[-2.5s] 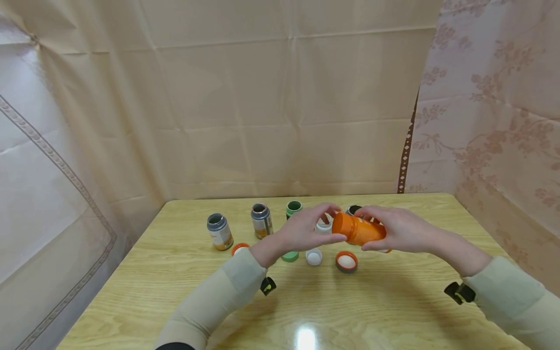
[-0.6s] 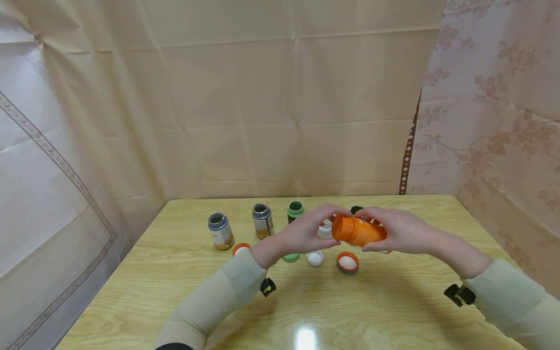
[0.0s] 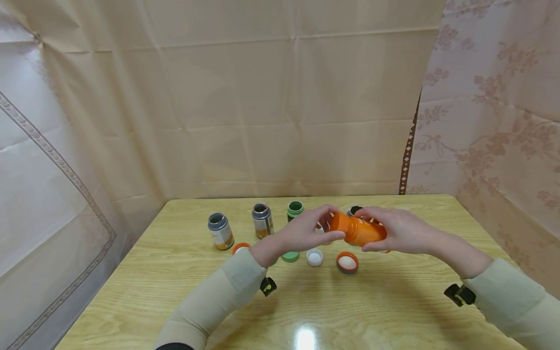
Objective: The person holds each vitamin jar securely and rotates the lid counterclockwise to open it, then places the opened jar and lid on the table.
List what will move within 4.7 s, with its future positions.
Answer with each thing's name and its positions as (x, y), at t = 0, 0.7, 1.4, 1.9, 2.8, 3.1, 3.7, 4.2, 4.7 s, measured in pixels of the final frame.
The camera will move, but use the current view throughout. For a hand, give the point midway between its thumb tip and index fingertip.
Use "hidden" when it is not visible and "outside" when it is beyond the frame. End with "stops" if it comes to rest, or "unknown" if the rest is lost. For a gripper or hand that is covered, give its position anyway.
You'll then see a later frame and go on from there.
orange vitamin jar: (367, 232) (375, 231) (387, 223) (397, 221) (405, 227) (405, 230) (405, 236) stops
orange jar lid: (339, 225) (339, 222) (342, 222) (350, 227) (371, 246) (376, 253) (380, 261) stops
left hand: (344, 226) (344, 225) (346, 224) (354, 230) (374, 246) (379, 254) (381, 262) stops
right hand: (358, 235) (366, 233) (382, 226) (393, 221) (401, 224) (402, 227) (404, 232) stops

